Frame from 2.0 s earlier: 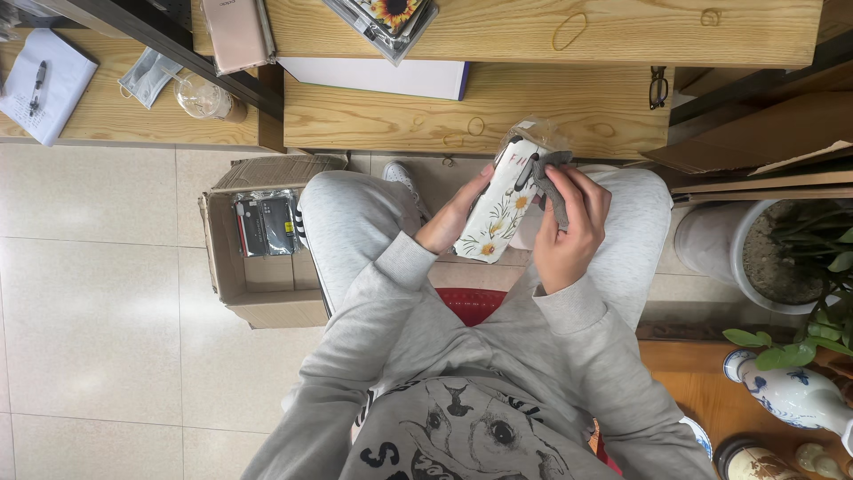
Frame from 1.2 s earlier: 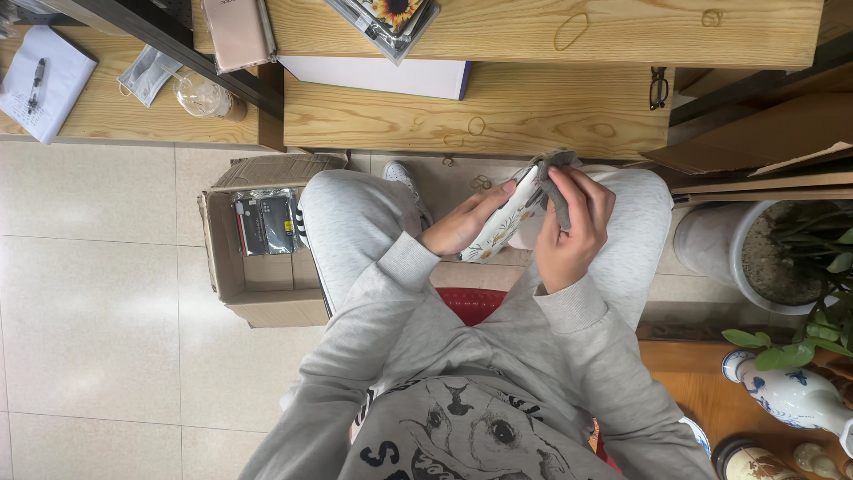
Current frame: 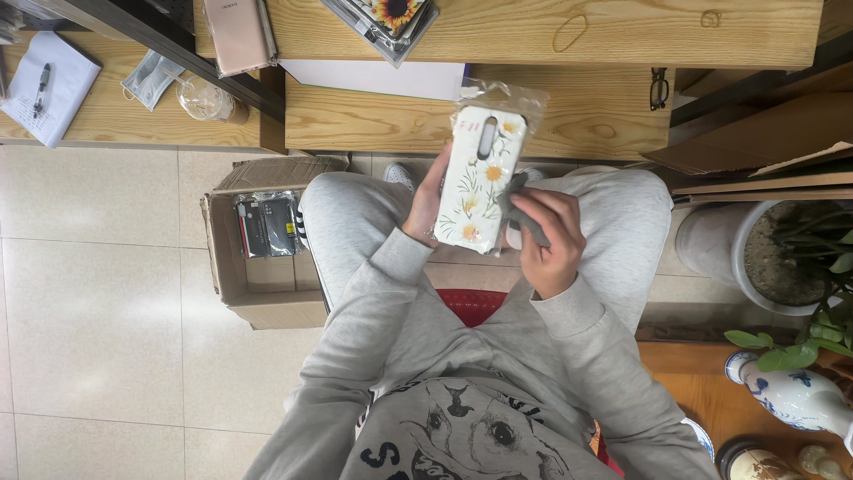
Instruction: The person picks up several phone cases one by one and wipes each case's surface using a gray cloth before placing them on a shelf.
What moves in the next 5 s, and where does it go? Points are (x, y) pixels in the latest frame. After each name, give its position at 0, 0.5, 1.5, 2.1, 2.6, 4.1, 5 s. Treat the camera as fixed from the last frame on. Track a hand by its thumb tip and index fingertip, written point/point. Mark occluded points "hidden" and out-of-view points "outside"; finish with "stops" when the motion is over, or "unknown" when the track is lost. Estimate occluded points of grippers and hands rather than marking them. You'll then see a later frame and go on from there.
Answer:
white daisy phone case in clear wrapper: (480, 179) (494, 191) (496, 192) (463, 197) (480, 265) (466, 252) (453, 240)
gray cloth: (517, 205) (547, 195) (539, 189) (475, 256) (509, 261) (477, 271) (479, 265)
left hand: (453, 146)/(496, 148) (473, 153)/(504, 164) (474, 155)/(494, 149) (436, 186)/(465, 168) (455, 252)/(490, 233) (462, 244)/(464, 211) (424, 231)/(463, 218)
right hand: (525, 207)/(515, 196) (550, 193)/(547, 176) (546, 193)/(537, 178) (497, 269)/(469, 259) (520, 270)/(503, 257) (497, 283)/(469, 276) (499, 272)/(473, 268)

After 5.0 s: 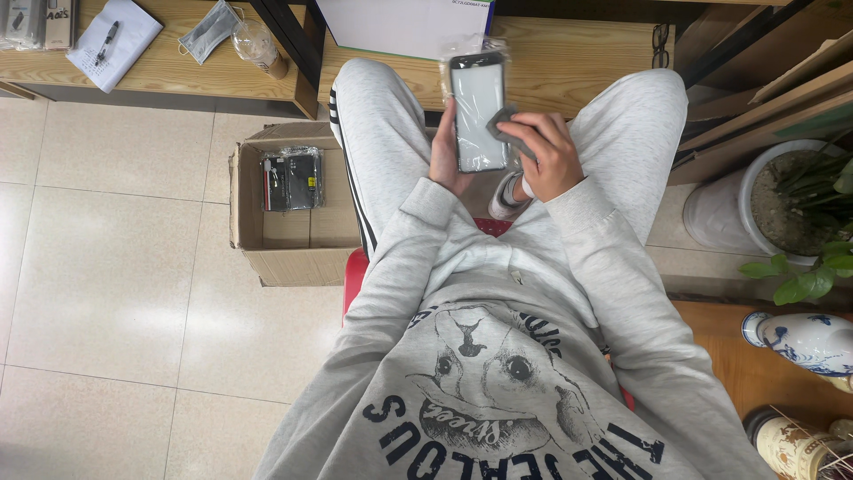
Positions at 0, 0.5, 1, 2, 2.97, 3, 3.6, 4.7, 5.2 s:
white daisy phone case in clear wrapper: (480, 112) (500, 125) (510, 137) (486, 113) (515, 145) (515, 145) (474, 110) (503, 130) (467, 111)
gray cloth: (504, 127) (531, 108) (555, 101) (485, 143) (542, 103) (540, 103) (484, 149) (521, 105) (484, 147)
left hand: (455, 95)/(490, 94) (478, 106)/(502, 110) (487, 113)/(530, 122) (468, 109)/(499, 113) (500, 127)/(505, 122) (499, 126)/(503, 122) (451, 103)/(466, 96) (483, 114)/(499, 115) (449, 102)/(467, 101)
right hand: (522, 137)/(499, 127) (547, 123)/(528, 104) (561, 121)/(552, 92) (498, 152)/(473, 148) (556, 121)/(535, 98) (555, 122)/(533, 99) (492, 159)/(473, 149) (530, 131)/(520, 97) (497, 162)/(476, 148)

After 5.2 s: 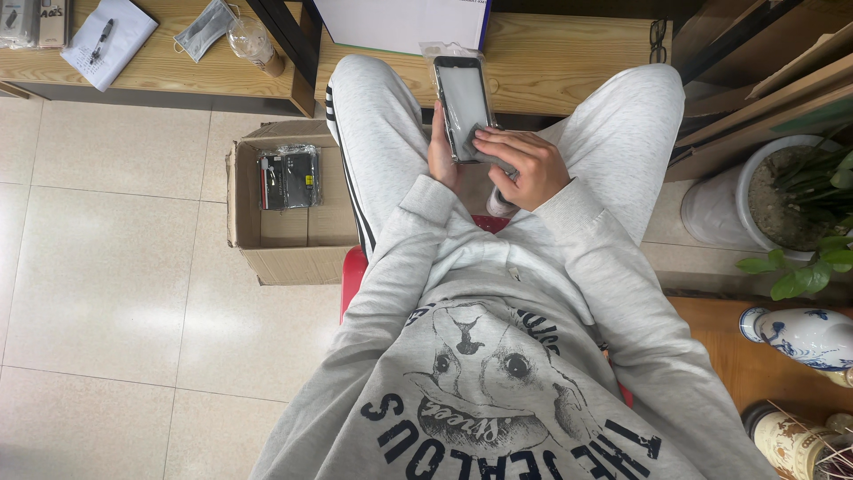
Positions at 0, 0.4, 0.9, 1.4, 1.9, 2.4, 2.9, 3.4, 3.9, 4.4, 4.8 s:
white daisy phone case in clear wrapper: (464, 108) (487, 113) (507, 132) (510, 138) (494, 118) (476, 108) (481, 110) (495, 120) (483, 113) (498, 124) (488, 115)
gray cloth: (481, 144) (504, 112) (540, 95) (530, 95) (518, 102) (476, 136) (491, 128) (515, 104) (498, 115) (526, 96) (496, 119)
left hand: (446, 99)/(464, 98) (462, 96)/(485, 98) (490, 112)/(516, 110) (498, 116)/(524, 118) (471, 105)/(500, 97) (453, 98)/(468, 91) (459, 96)/(484, 95) (462, 101)/(494, 96) (461, 103)/(495, 95) (467, 98)/(495, 95) (470, 95)/(493, 93)
right hand: (494, 159)/(474, 145) (524, 132)/(502, 108) (554, 118)/(542, 85) (549, 120)/(529, 89) (540, 124)/(516, 94) (495, 152)/(465, 136) (508, 139)/(478, 127) (537, 123)/(511, 99) (524, 133)/(496, 110) (548, 123)/(522, 92) (517, 136)/(486, 120)

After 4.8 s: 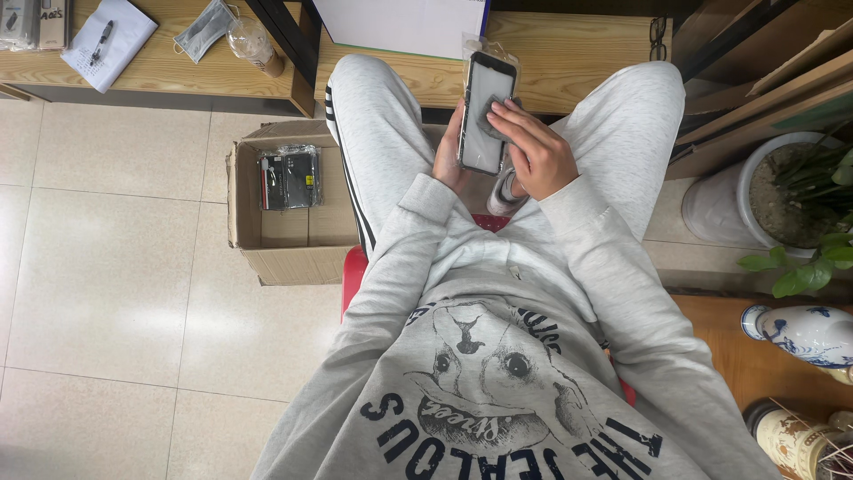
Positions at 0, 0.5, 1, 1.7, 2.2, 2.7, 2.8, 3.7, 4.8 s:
white daisy phone case in clear wrapper: (486, 113) (490, 111) (506, 137) (495, 119) (493, 118) (492, 118) (494, 119) (509, 136) (484, 112)
gray cloth: (494, 117) (474, 135) (511, 101) (517, 97) (517, 97) (512, 102) (517, 98) (534, 88) (513, 103)
left hand: (468, 94)/(491, 91) (467, 105)/(490, 108) (492, 117)/(509, 102) (471, 104)/(506, 97) (471, 104)/(505, 95) (469, 101)/(504, 92) (471, 102)/(509, 94) (495, 114)/(521, 113) (456, 99)/(495, 97)
right hand: (515, 134)/(484, 119) (493, 145)/(464, 141) (538, 120)/(508, 99) (542, 121)/(515, 94) (543, 120)/(515, 93) (539, 122)/(510, 97) (544, 118)/(515, 92) (557, 115)/(532, 82) (539, 117)/(511, 99)

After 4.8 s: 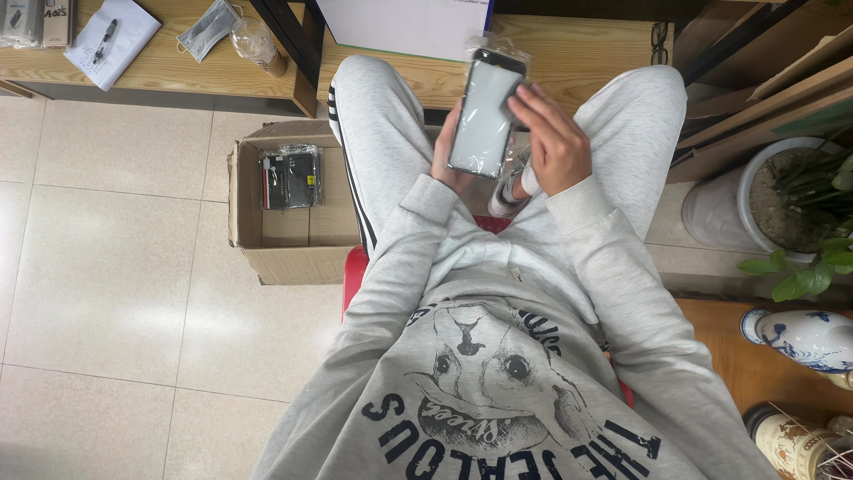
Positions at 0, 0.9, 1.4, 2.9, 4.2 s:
white daisy phone case in clear wrapper: (486, 113) (468, 108) (469, 107) (483, 111) (505, 129)
gray cloth: (516, 104) (491, 125) (499, 120) (484, 139) (534, 93)
left hand: (459, 100)/(498, 98) (443, 93)/(471, 93) (446, 95)/(470, 94) (457, 99)/(484, 104) (487, 109)/(526, 121)
right hand: (542, 119)/(514, 100) (520, 137)/(480, 137) (527, 132)/(487, 129) (503, 150)/(470, 155) (561, 112)/(538, 88)

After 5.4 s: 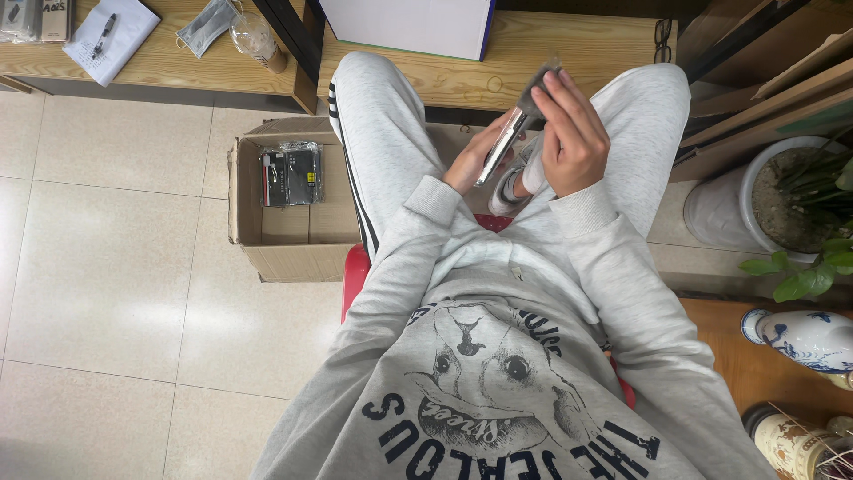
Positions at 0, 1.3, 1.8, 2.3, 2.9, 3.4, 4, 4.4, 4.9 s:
white daisy phone case in clear wrapper: (512, 129) (467, 103) (476, 101) (487, 123) (502, 137) (481, 123) (493, 133) (487, 116) outside
gray cloth: (537, 95) (505, 133) (533, 107) (504, 118) (520, 105) (498, 121) (496, 112) (579, 76) (569, 76)
left hand: (511, 127)/(529, 108) (437, 99)/(468, 88) (468, 93)/(466, 82) (480, 90)/(495, 96) (484, 107)/(501, 102) (455, 104)/(485, 95) (477, 104)/(497, 98) (469, 103)/(491, 99) outside
right hand: (563, 105)/(535, 89) (523, 140)/(496, 125) (549, 116)/(530, 99) (527, 129)/(497, 122) (542, 121)/(518, 103) (522, 134)/(490, 123) (517, 128)/(490, 113) (589, 90)/(579, 57) (577, 87)/(569, 59)

